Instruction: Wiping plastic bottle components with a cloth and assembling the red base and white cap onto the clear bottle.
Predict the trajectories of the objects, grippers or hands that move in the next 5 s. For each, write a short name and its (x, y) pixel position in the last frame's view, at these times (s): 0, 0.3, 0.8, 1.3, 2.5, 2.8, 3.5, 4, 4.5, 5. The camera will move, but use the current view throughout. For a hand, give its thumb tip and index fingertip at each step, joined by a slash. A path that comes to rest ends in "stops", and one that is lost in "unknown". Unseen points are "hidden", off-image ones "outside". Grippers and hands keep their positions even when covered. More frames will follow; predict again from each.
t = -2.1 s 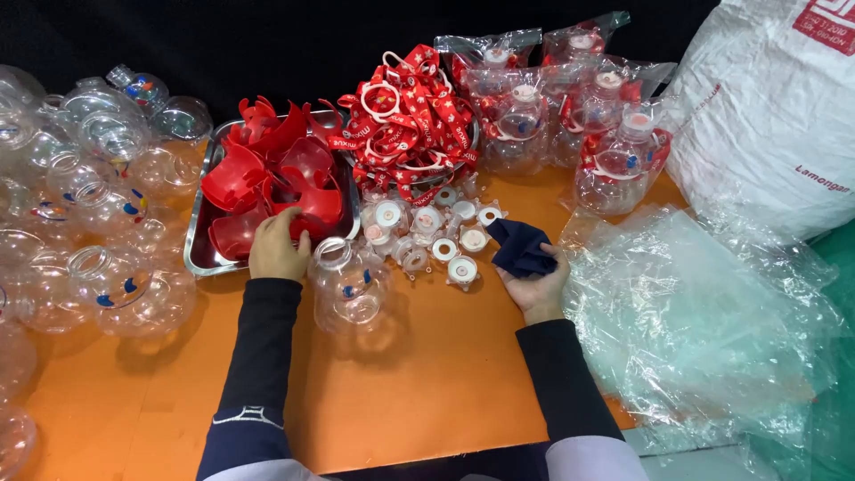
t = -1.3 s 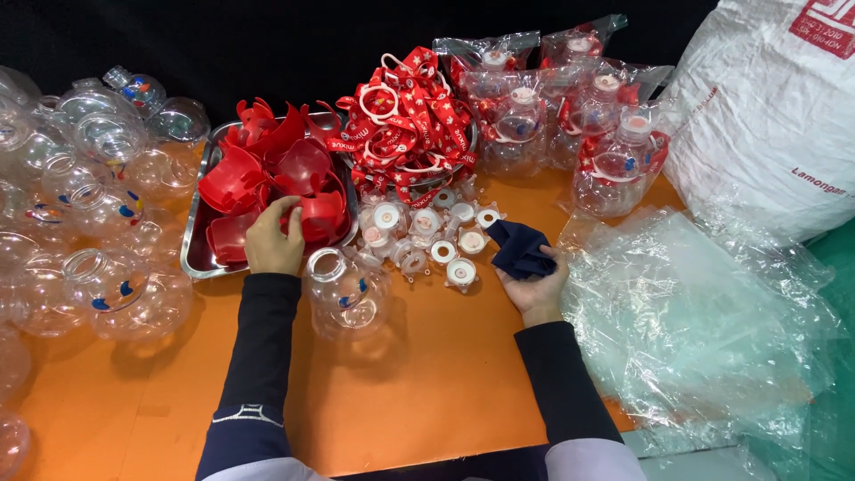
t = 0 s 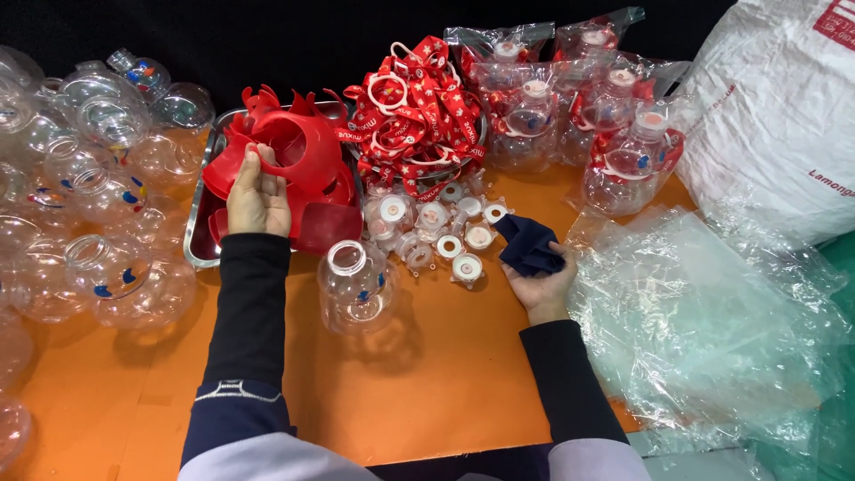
dark blue cloth: (529, 246) (530, 246) (523, 242) (529, 263) (531, 260) (534, 261) (526, 262) (516, 264) (452, 297) (451, 300)
red plastic bottle base: (297, 150) (333, 145) (498, 284) (502, 280) (506, 258) (507, 259) (490, 259) (477, 270) (466, 270) (465, 275)
left hand: (253, 152)/(251, 145) (289, 150)/(287, 134) (476, 289)/(479, 275) (472, 279)/(456, 246) (298, 240)/(293, 233) (291, 249)/(266, 242) (435, 415)/(429, 385) (477, 297)/(474, 283) (424, 293)/(440, 280) (420, 297)/(438, 286)
right hand: (551, 244)/(543, 246) (552, 244)/(545, 247) (543, 237)/(531, 221) (536, 266)/(525, 247) (542, 254)/(532, 239) (542, 254)/(533, 240) (523, 253)/(518, 246) (512, 257)/(500, 243) (431, 330)/(426, 287) (432, 332)/(424, 293)

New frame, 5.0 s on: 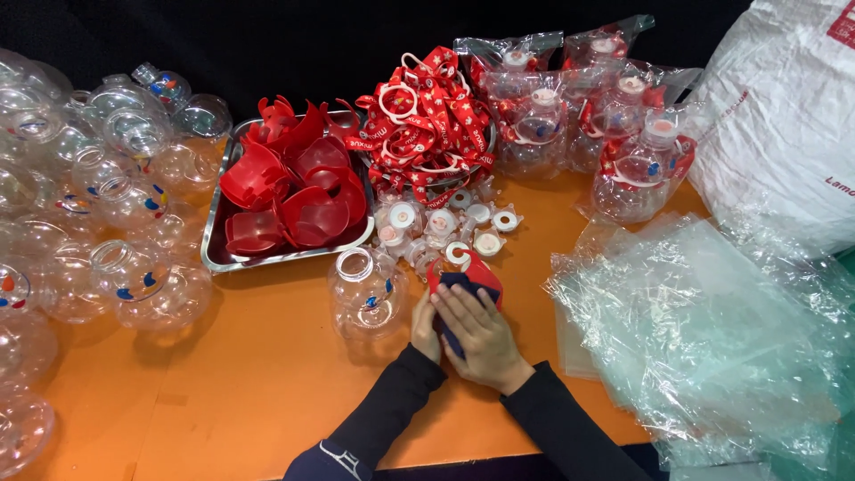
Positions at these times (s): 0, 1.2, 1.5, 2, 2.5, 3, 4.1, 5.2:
dark blue cloth: (458, 307) (497, 304) (493, 309) (495, 307) (495, 307) (487, 306) (473, 292) (474, 293)
red plastic bottle base: (473, 282) (467, 321) (468, 324) (469, 325) (470, 323) stops
left hand: (428, 303)/(446, 292) (430, 290)/(449, 325) (436, 295)/(452, 329) (437, 293)/(453, 329) (436, 293)/(451, 328) (443, 296)/(448, 330) (443, 304)/(454, 337) (446, 303)/(455, 336)
right hand: (439, 338)/(431, 299) (499, 314)/(479, 278) (494, 326)/(474, 292) (496, 323)/(477, 290) (500, 320)/(479, 287) (490, 343)/(480, 304) (471, 296)/(454, 272) (466, 307)/(447, 281)

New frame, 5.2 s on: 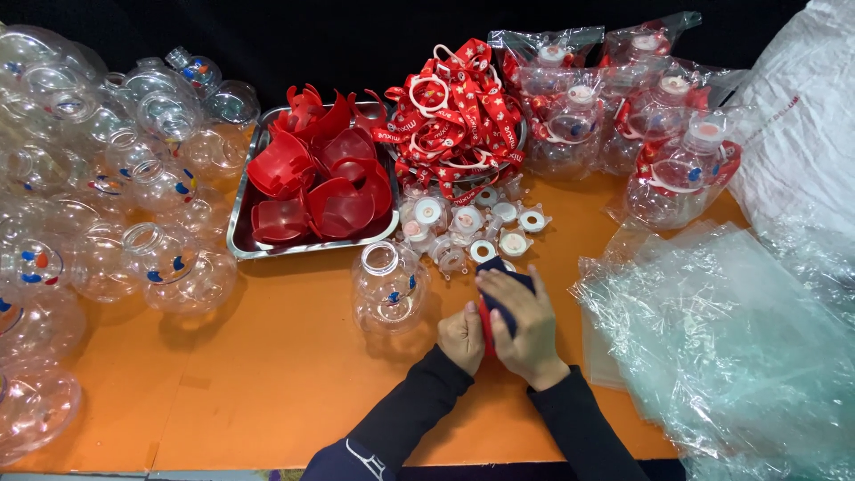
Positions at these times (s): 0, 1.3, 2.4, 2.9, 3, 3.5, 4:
dark blue cloth: (502, 294) (482, 317) (518, 300) (509, 300) (516, 300) (520, 300) (513, 304)
red plastic bottle base: (488, 321) (503, 300) (481, 313) stops
left hand: (470, 303)/(477, 336) (458, 297)/(471, 326) (449, 291)/(469, 325) (456, 297)/(462, 330) (457, 297)/(462, 330) (450, 292)/(463, 325) (444, 288)/(465, 320)
right hand: (494, 309)/(475, 281) (481, 355)/(461, 323) (515, 321)/(508, 280) (498, 320)/(499, 288) (503, 319)/(505, 287) (512, 322)/(516, 285) (498, 332)/(492, 298)

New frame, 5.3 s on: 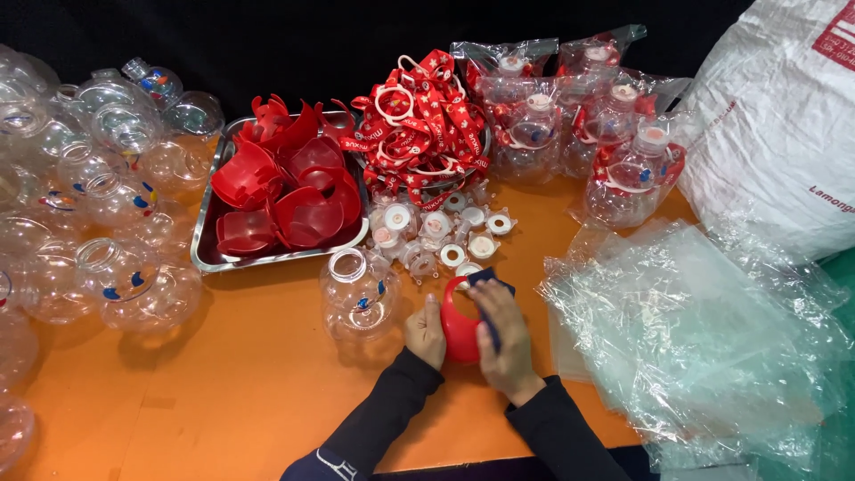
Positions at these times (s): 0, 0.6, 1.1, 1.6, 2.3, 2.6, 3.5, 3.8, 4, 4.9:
dark blue cloth: (489, 302) (491, 301) (494, 296) (484, 298) (464, 309) (455, 287) (451, 307) (473, 289) (455, 301) (456, 312)
red plastic bottle base: (461, 325) (465, 325) (461, 312) (458, 301) (471, 301) (460, 327) (461, 282) (455, 307) (470, 291) (463, 288)
left hand: (431, 298)/(437, 333) (427, 297)/(444, 332) (445, 306)/(455, 326) (452, 317)/(465, 315) (449, 327)/(461, 326) (444, 321)/(453, 332) (435, 299)/(444, 279) (442, 306)/(463, 285) (442, 319)/(461, 297) (431, 293)/(464, 283)
right hand: (482, 323)/(472, 290) (494, 317)/(482, 283) (474, 323)/(476, 285) (463, 331)/(464, 293) (454, 339)/(439, 302) (448, 299)/(431, 282) (442, 344)/(427, 305) (470, 314)/(458, 277) (446, 331)/(431, 298) (449, 347)/(432, 318)

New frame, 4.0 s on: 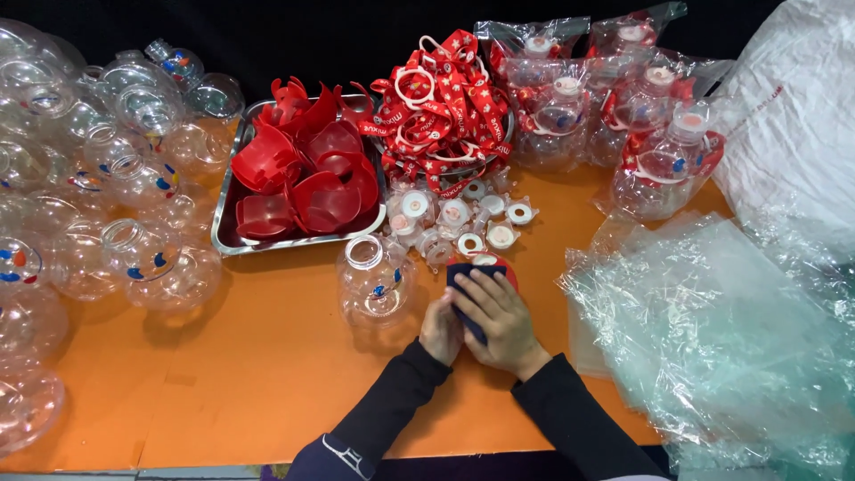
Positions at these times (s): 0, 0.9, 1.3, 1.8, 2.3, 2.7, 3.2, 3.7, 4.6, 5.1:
dark blue cloth: (470, 294) (471, 305) (474, 310) (481, 309) (484, 311) (535, 299) (502, 317) (491, 311) (470, 325) (479, 333)
red plastic bottle base: (486, 283) (479, 280) (488, 281) (485, 278) (491, 281) (492, 299) (477, 300) (494, 289) (494, 296) (479, 305)
left hand: (457, 311)/(476, 288) (446, 284)/(480, 275) (448, 289)/(482, 282) (454, 281)/(480, 279) (457, 282)/(483, 284) (452, 283)/(479, 275) (443, 277)/(480, 270) (450, 278)/(494, 277) (449, 277)/(486, 282) (452, 279)/(470, 286)
right hand: (461, 324)/(446, 290) (463, 340)/(447, 311) (466, 346)/(448, 312) (464, 340)/(452, 307) (465, 348)/(454, 316) (528, 321)/(526, 284) (489, 347)/(479, 320) (475, 342)/(467, 312) (467, 352)/(449, 323) (482, 366)/(462, 337)

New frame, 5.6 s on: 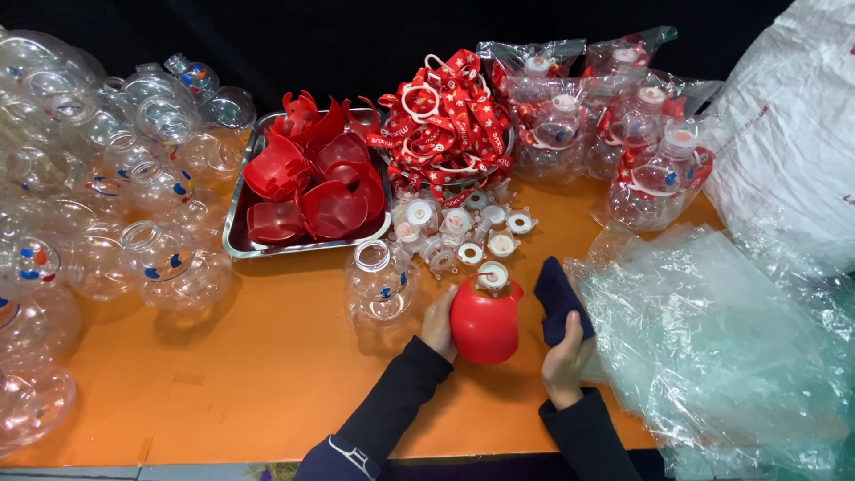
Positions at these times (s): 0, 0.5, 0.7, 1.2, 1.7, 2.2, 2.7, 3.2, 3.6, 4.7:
dark blue cloth: (560, 302) (484, 315) (495, 316) (485, 288) (481, 298) (459, 319) (465, 312) (467, 317) (479, 303) (478, 312)
red plastic bottle base: (484, 322) (479, 318) (476, 322) (480, 329) (476, 328) (479, 293) (487, 295) (485, 288) (476, 298) (482, 285)
left hand: (462, 271)/(472, 299) (448, 289)/(453, 323) (448, 295)/(452, 331) (459, 309)/(462, 349) (459, 306)/(458, 346) (436, 291)/(462, 309) (435, 301)/(465, 310) (436, 290)/(472, 295) (439, 289)/(479, 284) (456, 292)/(473, 282)
right hand: (577, 296)/(544, 294) (480, 350)/(471, 317) (487, 347)/(484, 314) (488, 309)/(470, 274) (482, 326)/(465, 292) (462, 354)/(445, 325) (460, 345)/(449, 313) (457, 350)/(445, 317) (473, 339)/(467, 304) (473, 346)/(454, 318)

